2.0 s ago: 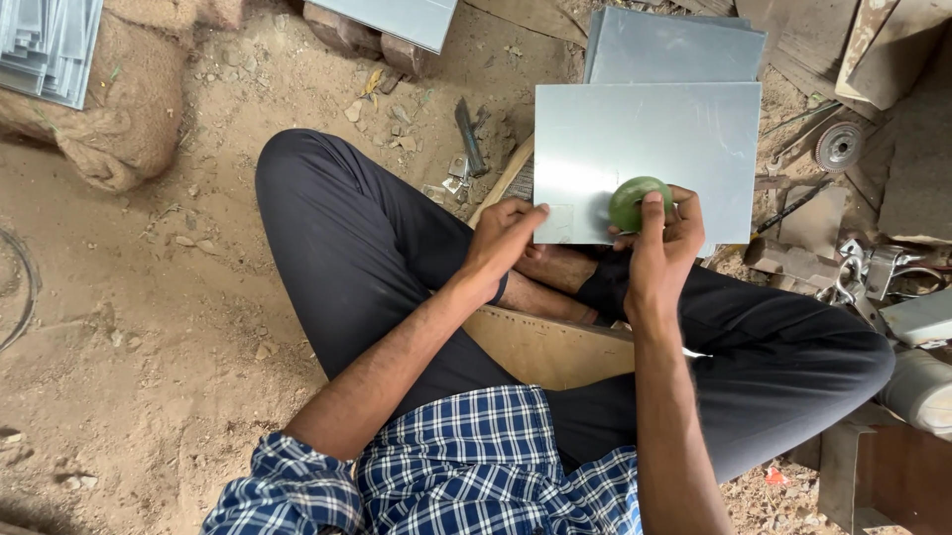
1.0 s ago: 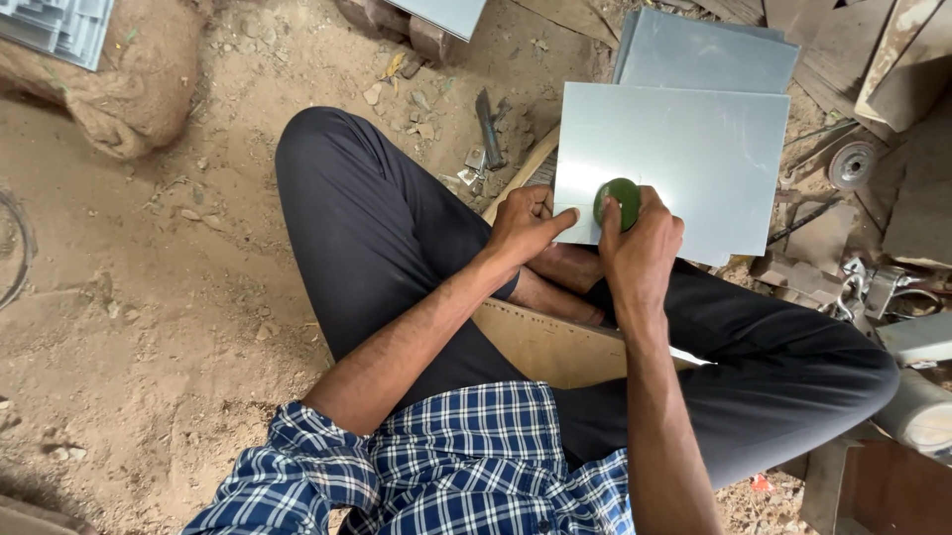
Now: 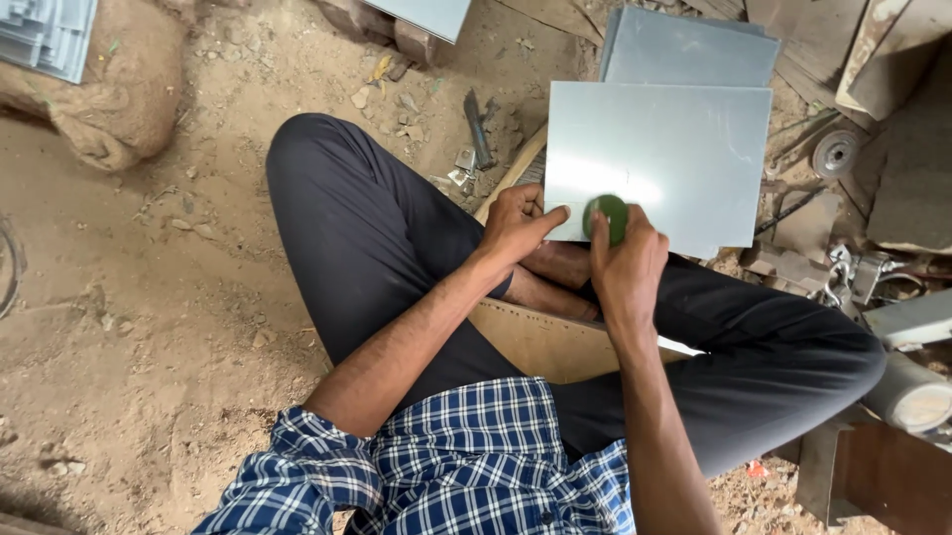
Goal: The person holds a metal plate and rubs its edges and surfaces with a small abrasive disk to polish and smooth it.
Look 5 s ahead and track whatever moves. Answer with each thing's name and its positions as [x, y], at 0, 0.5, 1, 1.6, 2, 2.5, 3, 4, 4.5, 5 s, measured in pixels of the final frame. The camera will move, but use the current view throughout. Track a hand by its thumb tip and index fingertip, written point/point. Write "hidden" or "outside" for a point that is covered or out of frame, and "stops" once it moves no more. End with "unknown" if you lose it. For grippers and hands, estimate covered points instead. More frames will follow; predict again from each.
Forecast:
green abrasive disk: [605, 220] [609, 239] [606, 238] [604, 220] [602, 231] [604, 206] [607, 210] [615, 215] [605, 217] [594, 204]
right hand: [600, 213]/[616, 215] [601, 226]/[610, 233] [598, 228]/[607, 236] [600, 219]/[609, 232] [596, 226]/[604, 235] [600, 205]/[606, 214] [601, 206]/[609, 211] [609, 209]/[615, 215] [602, 211]/[609, 222] [590, 191]/[598, 202]

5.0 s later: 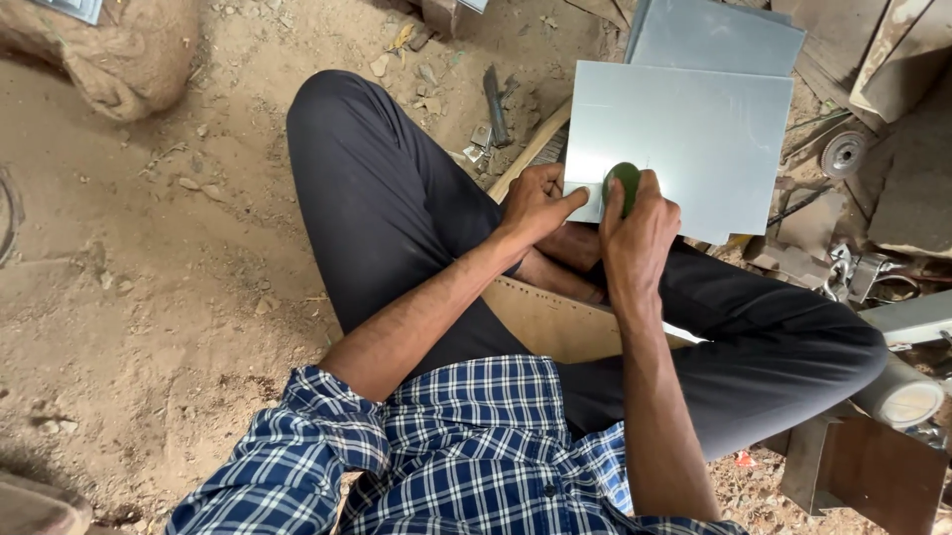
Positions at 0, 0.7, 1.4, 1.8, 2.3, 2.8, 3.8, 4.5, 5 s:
green abrasive disk: [622, 189] [625, 183] [649, 202] [569, 172] [565, 186] [578, 182] [716, 238] [665, 217] [666, 214]
small square metal piece: [583, 202] [584, 204] [585, 204] [582, 206] [577, 212] [582, 207] [512, 121] [559, 195] [583, 214]
left hand: [586, 194]/[576, 199] [587, 194]/[570, 204] [590, 195]/[564, 207] [584, 196]/[577, 192] [583, 200]/[575, 197] [586, 197]/[575, 199] [504, 126]/[518, 125] [562, 188]/[565, 186] [581, 213]/[567, 196]
right hand: [619, 175]/[625, 187] [620, 176]/[628, 193] [637, 197]/[641, 191] [576, 180]/[577, 173] [587, 193]/[583, 186] [592, 188]/[591, 188] [715, 240]/[734, 243] [665, 222]/[691, 197] [667, 217]/[685, 197]

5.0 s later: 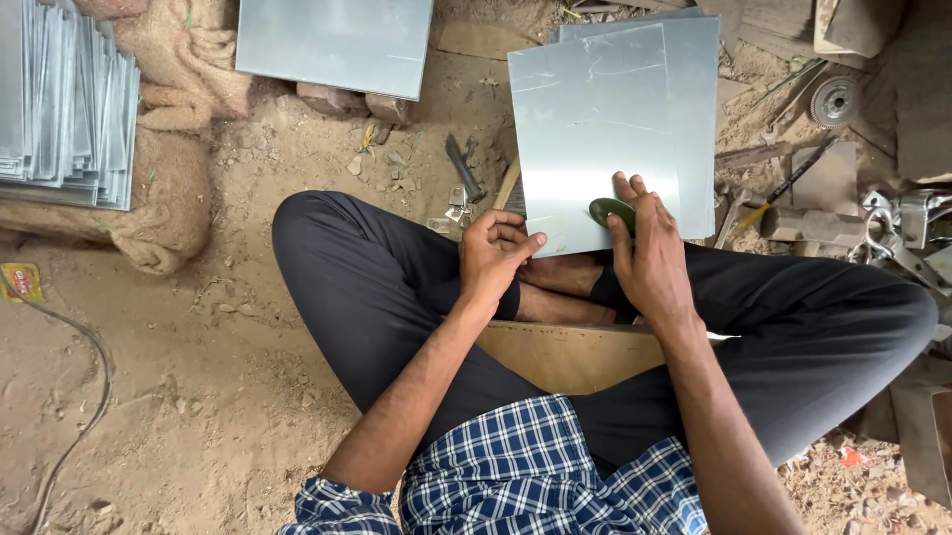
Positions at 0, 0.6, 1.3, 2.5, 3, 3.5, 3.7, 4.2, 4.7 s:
green abrasive disk: [613, 215] [615, 215] [616, 212] [617, 210] [625, 218] [583, 219] [580, 215] [577, 212] [577, 234]
left hand: [542, 236]/[526, 225] [541, 238]/[530, 238] [540, 236]/[532, 232] [498, 209]/[528, 230] [549, 222]/[541, 238] [556, 229]/[550, 234] [555, 228]/[551, 231] [555, 224]/[552, 222] [555, 222]/[552, 219]
right hand: [615, 218]/[625, 195] [616, 217]/[626, 197] [617, 214]/[627, 195] [619, 212]/[628, 198] [615, 219]/[630, 220] [580, 216]/[587, 215] [575, 208]/[585, 219] [572, 204]/[581, 220] [571, 219]/[582, 231]

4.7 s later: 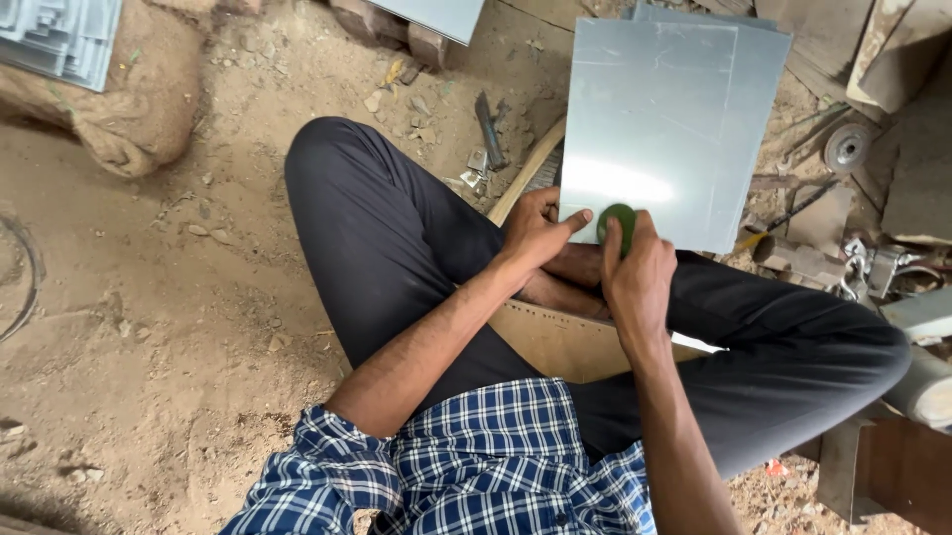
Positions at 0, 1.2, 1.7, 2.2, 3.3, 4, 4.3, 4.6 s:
green abrasive disk: [616, 229] [615, 241] [617, 232] [620, 202] [607, 216] [676, 220] [680, 202] [610, 194]
right hand: [614, 212]/[621, 226] [613, 223]/[622, 231] [613, 221]/[620, 232] [615, 203]/[624, 220] [603, 213]/[611, 227] [667, 216]/[669, 216] [665, 206]/[676, 211] [612, 207]/[614, 189]

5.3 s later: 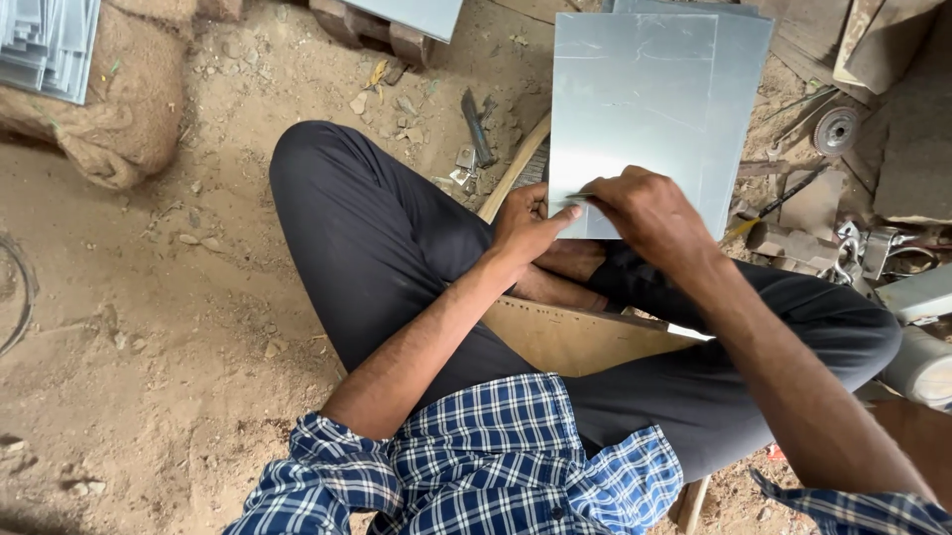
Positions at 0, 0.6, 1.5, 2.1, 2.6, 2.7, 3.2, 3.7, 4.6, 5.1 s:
large rectangular metal plate: [631, 126] [632, 134] [630, 137] [660, 132] [650, 154] [649, 146] [661, 141] stops
green abrasive disk: [582, 196] [557, 210] [566, 216] [680, 201] [682, 225] [680, 226] [672, 228] stops
small square metal piece: [568, 220] [568, 228] [568, 231] [525, 206] [512, 195] [516, 185] [533, 211] [557, 213] [568, 211] [565, 211]
left hand: [580, 213]/[575, 203] [578, 216]/[571, 203] [578, 219]/[572, 210] [540, 198]/[537, 195] [517, 180]/[518, 183] [524, 169]/[524, 176] [539, 213]/[542, 184] [548, 211]/[535, 201] [549, 198]/[546, 204] [538, 196]/[551, 208]
right hand: [592, 202]/[585, 196] [582, 209]/[574, 206] [591, 219]/[579, 210] [679, 198]/[693, 174] [683, 226]/[703, 199] [684, 228]/[704, 200] [677, 229]/[702, 203] [675, 229]/[698, 204] [675, 226]/[700, 199] [657, 229]/[693, 200]

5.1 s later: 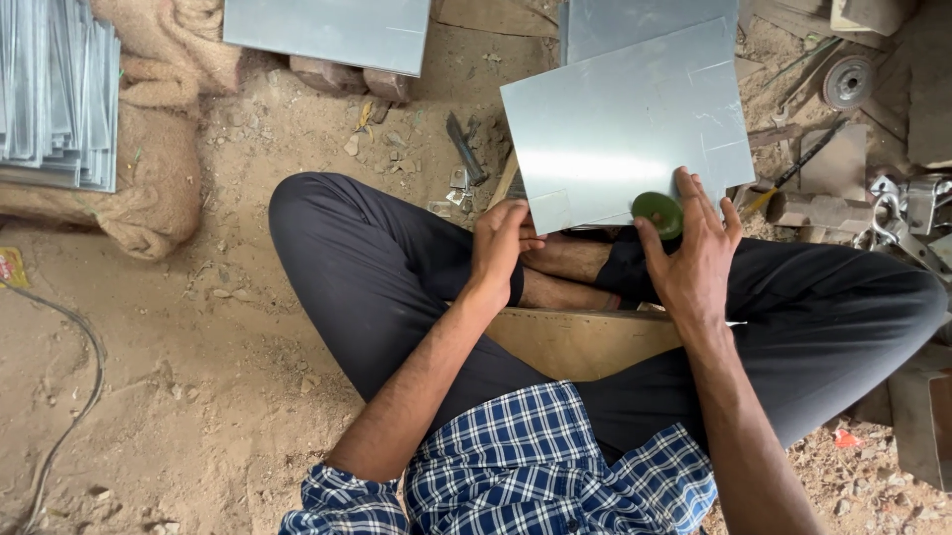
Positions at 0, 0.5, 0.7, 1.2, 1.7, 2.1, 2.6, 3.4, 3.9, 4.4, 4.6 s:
green abrasive disk: [656, 215] [601, 198] [582, 192] [572, 190] [569, 178] [572, 191] [569, 182] [534, 187] [523, 197] stops
left hand: [523, 203]/[538, 211] [550, 212]/[551, 212] [553, 211]/[552, 214] [550, 210]/[551, 209] stops
right hand: [644, 217]/[676, 182] [600, 204]/[606, 196] [581, 195]/[591, 194] [575, 192]/[586, 196] [569, 189]/[584, 189] [571, 198]/[587, 198] [570, 195]/[586, 194] [544, 196]/[544, 183] [539, 196]/[537, 193] [544, 204]/[541, 197] [538, 203]/[535, 193]

